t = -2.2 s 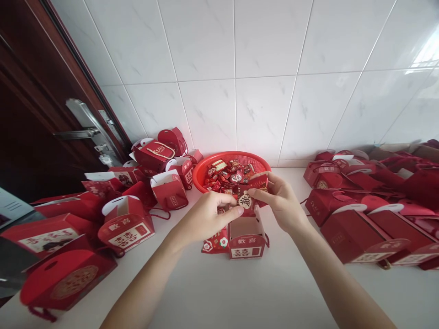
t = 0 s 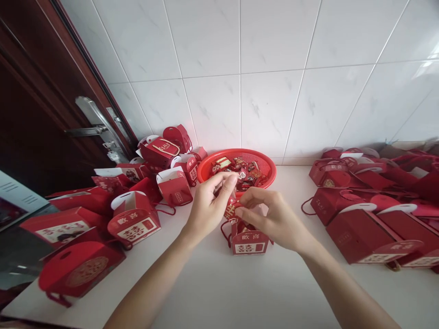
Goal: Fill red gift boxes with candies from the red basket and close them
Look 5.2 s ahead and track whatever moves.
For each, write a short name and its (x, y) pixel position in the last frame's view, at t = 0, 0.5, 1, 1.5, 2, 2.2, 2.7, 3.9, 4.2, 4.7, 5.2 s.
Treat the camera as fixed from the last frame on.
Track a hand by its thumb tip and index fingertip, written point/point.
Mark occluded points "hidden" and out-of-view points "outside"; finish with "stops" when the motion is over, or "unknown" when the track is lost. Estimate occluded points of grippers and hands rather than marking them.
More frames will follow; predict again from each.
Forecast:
red gift box with cream label and cord handles: (250, 236) (250, 236) (251, 231) (255, 229) (256, 235) (258, 233) (262, 233) (271, 226) (265, 222) (257, 225) (258, 227)
red floral snack packet: (233, 208) (256, 198) (254, 207) (266, 214) (260, 227) (259, 221) (270, 217) (268, 209) (263, 214) (256, 224) (257, 226)
left hand: (237, 177)/(240, 182) (241, 205)/(241, 212) (228, 217)/(240, 219) (231, 215)/(250, 206) (234, 213)/(250, 208) (232, 214)/(252, 206) (231, 216)/(254, 209) (240, 210)/(256, 212) (241, 207)/(252, 214) (239, 210)/(251, 216) (240, 212)/(252, 217)
right hand: (234, 212)/(239, 217) (261, 193)/(263, 197) (262, 202)/(266, 207) (274, 209)/(280, 216) (271, 215)/(271, 224) (270, 215)/(264, 223) (287, 210)/(289, 223) (285, 197)/(283, 216) (281, 203)/(278, 215) (262, 216)/(258, 224) (265, 218)/(260, 226)

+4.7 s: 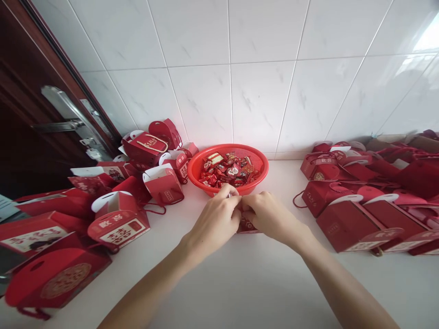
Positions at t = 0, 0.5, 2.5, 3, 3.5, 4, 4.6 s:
red gift box with cream label and cord handles: (248, 222) (249, 224) (253, 229) (257, 233) (254, 231) (247, 229) (248, 231)
red floral snack packet: (248, 220) (248, 223) (246, 230) (251, 234) (252, 230) (244, 229) hidden
left hand: (231, 207)/(242, 213) (231, 209)/(243, 213) (231, 212)/(246, 213) (234, 215)/(247, 218) (231, 214)/(246, 215) (233, 209)/(237, 208) (239, 218)/(253, 201)
right hand: (254, 212)/(250, 221) (257, 214)/(252, 222) (249, 228)/(250, 236) (251, 223)/(247, 229) (256, 219)/(249, 223) (263, 229)/(256, 209) (261, 230)/(244, 210)

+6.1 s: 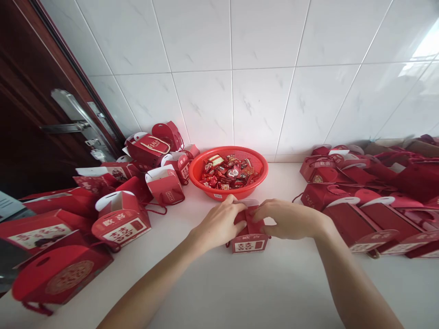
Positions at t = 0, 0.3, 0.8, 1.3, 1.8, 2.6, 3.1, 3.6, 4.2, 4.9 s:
red gift box with cream label and cord handles: (249, 233) (250, 234) (249, 232) (248, 232) (248, 232) (248, 232) (248, 232) (247, 225) (245, 229) (241, 227)
left hand: (243, 222)/(250, 215) (241, 224)/(250, 214) (241, 224)/(247, 219) (243, 210)/(250, 206) (250, 221)/(250, 199) (242, 219)/(251, 216) (246, 224)/(249, 220) (246, 218)/(247, 209) (245, 214)/(243, 220) (237, 196)/(244, 193)
right hand: (264, 228)/(258, 235) (267, 227)/(265, 238) (267, 226)/(266, 238) (261, 217)/(257, 222) (270, 216)/(261, 204) (264, 221)/(257, 219) (265, 219)/(261, 222) (262, 206)/(264, 208) (257, 216)/(247, 220) (256, 226)/(242, 212)

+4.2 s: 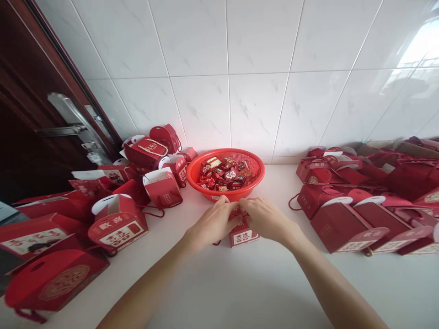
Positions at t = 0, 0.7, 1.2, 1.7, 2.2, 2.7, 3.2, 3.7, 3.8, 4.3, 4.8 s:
red gift box with cream label and cord handles: (243, 230) (239, 228) (242, 233) (241, 235) (239, 231) (247, 238) (253, 238) (254, 229) (254, 228) (252, 223) (253, 223)
left hand: (242, 215)/(240, 221) (234, 197)/(241, 195) (244, 200)/(254, 198) (241, 200)/(252, 202) (240, 202)/(245, 209) (245, 217)/(245, 221) (256, 225)/(251, 222) (248, 217)/(244, 217) (248, 216)/(242, 213) (242, 211)/(244, 212) (245, 208)/(248, 211)
right hand: (254, 217)/(245, 221) (253, 226)/(239, 213) (255, 206)/(244, 193) (249, 212)/(240, 206) (245, 216)/(237, 202) (251, 213)/(244, 206) (257, 207)/(247, 203) (252, 204)/(242, 193) (248, 203)/(241, 193) (247, 202)/(240, 196) (247, 204)/(240, 197)

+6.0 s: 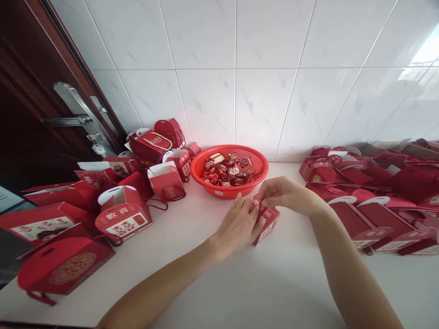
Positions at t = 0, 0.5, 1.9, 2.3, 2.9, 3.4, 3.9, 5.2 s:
left hand: (264, 217)/(263, 211) (264, 215)/(262, 212) (254, 211)/(261, 210) (254, 211)/(260, 207) (254, 211)/(261, 204) (254, 212)/(261, 205) (254, 212)/(261, 207) (263, 216)/(261, 195)
right hand: (262, 206)/(259, 203) (260, 203)/(258, 200) (255, 202)/(255, 197) (273, 203)/(268, 201) (267, 201)/(265, 201) (267, 201)/(265, 201) (269, 201)/(268, 203) (259, 188)/(263, 184)

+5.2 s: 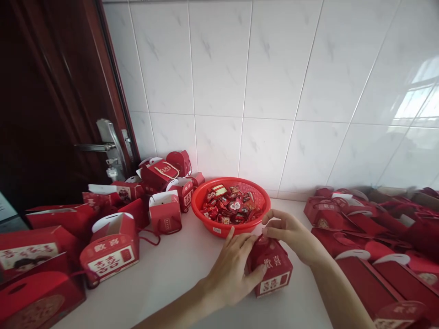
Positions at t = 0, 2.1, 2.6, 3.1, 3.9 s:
red gift box with cream label and cord handles: (270, 268) outside outside outside outside
left hand: (266, 266)/(264, 239) outside unknown
right hand: (262, 231)/(266, 227) outside outside outside outside

